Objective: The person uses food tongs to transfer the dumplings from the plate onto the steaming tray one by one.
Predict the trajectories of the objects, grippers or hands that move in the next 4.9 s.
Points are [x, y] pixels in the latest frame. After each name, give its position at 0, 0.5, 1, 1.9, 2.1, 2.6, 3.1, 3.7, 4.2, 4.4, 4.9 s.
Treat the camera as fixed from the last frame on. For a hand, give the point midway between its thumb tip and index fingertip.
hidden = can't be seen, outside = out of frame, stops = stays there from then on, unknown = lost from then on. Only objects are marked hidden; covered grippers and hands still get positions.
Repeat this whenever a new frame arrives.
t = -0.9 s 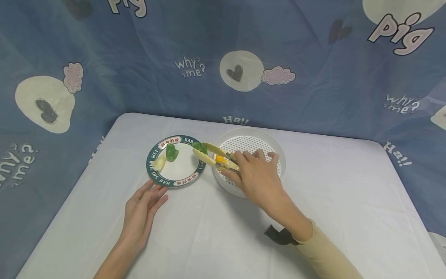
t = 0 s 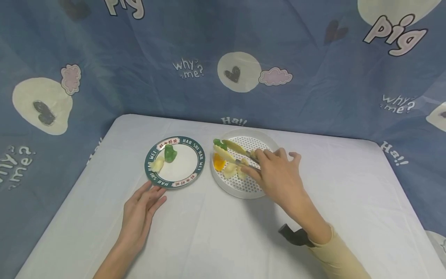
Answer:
yellow-tipped food tongs: [238, 156] [244, 154] [246, 153] [238, 155] [230, 158] [213, 160] [200, 163] [190, 159] stops
green dumpling: [220, 144] [225, 141] [226, 140] [228, 152] stops
right hand: [242, 165] [246, 162] [248, 161] [239, 159] [231, 163] [214, 164] [203, 170] [190, 163] [188, 164] [188, 165] [192, 166]

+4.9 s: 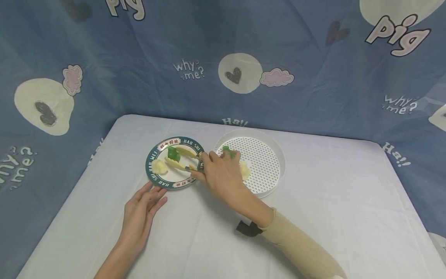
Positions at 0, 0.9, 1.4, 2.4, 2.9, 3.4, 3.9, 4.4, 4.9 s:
yellow-tipped food tongs: [191, 162] [207, 162] [225, 157] [244, 151] [222, 159] [194, 169] [180, 172] [179, 173] [185, 172]
green dumpling: [174, 154] [192, 153] [209, 145] [236, 145] [250, 145] stops
right hand: [192, 167] [210, 168] [229, 164] [244, 155] [223, 162] [197, 174] [182, 176] [181, 177] [187, 174]

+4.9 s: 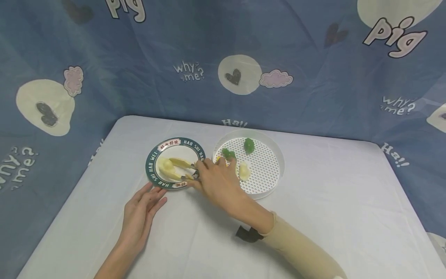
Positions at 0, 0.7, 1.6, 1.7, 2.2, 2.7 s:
yellow-tipped food tongs: [185, 172] [209, 164] [247, 153] [249, 153] [251, 152] [230, 161]
white dumpling: [166, 164] [189, 155] [229, 140] [230, 139] [241, 140] [241, 140]
right hand: [187, 175] [211, 169] [249, 159] [251, 159] [251, 157] [231, 165]

